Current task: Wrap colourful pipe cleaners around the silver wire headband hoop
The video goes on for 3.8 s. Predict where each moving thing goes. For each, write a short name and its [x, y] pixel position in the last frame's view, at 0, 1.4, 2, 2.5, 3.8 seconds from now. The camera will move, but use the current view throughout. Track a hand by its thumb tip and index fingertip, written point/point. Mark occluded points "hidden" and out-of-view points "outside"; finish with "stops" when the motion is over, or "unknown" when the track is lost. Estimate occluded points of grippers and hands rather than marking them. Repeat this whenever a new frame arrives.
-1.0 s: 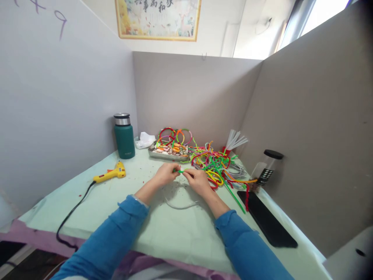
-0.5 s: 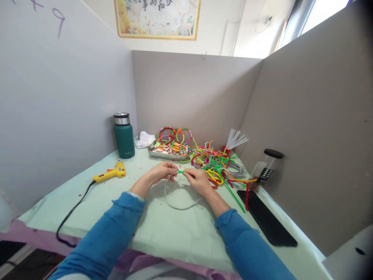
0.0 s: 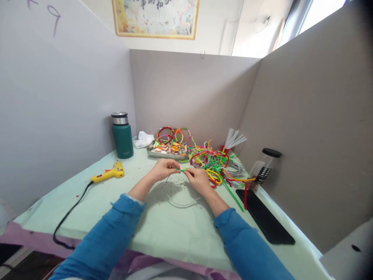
silver wire headband hoop: [183, 191] [181, 201] [181, 195] [180, 194] [180, 190]
green pipe cleaner: [182, 170] [176, 179] [178, 175] [180, 174] [180, 171]
left hand: [181, 171]/[180, 170] [181, 176]/[174, 179] [178, 181]/[171, 182] [181, 186]/[176, 184] [176, 174]/[179, 175]
right hand: [185, 172]/[183, 174] [180, 179]/[181, 186] [182, 175]/[182, 180] [183, 175]/[182, 178] [183, 172]/[181, 173]

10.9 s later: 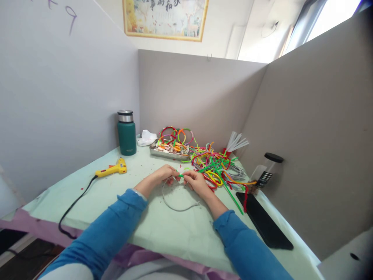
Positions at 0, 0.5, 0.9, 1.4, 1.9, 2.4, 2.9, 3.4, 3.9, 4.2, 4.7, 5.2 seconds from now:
silver wire headband hoop: [180, 194] [181, 190] [180, 190] [179, 190] [180, 192] [180, 191] [180, 191] [179, 192] [179, 190] [182, 187] [181, 188] [180, 190]
left hand: [182, 175]/[179, 179] [179, 171]/[179, 172] [178, 171]/[183, 171] [179, 174]/[180, 176] [184, 174]/[177, 178] [177, 176]/[181, 176] [181, 174]/[179, 178] [183, 173]/[178, 179] [180, 170]/[179, 174] [179, 170]/[182, 168] [178, 172]/[184, 170] [179, 173]/[182, 173]

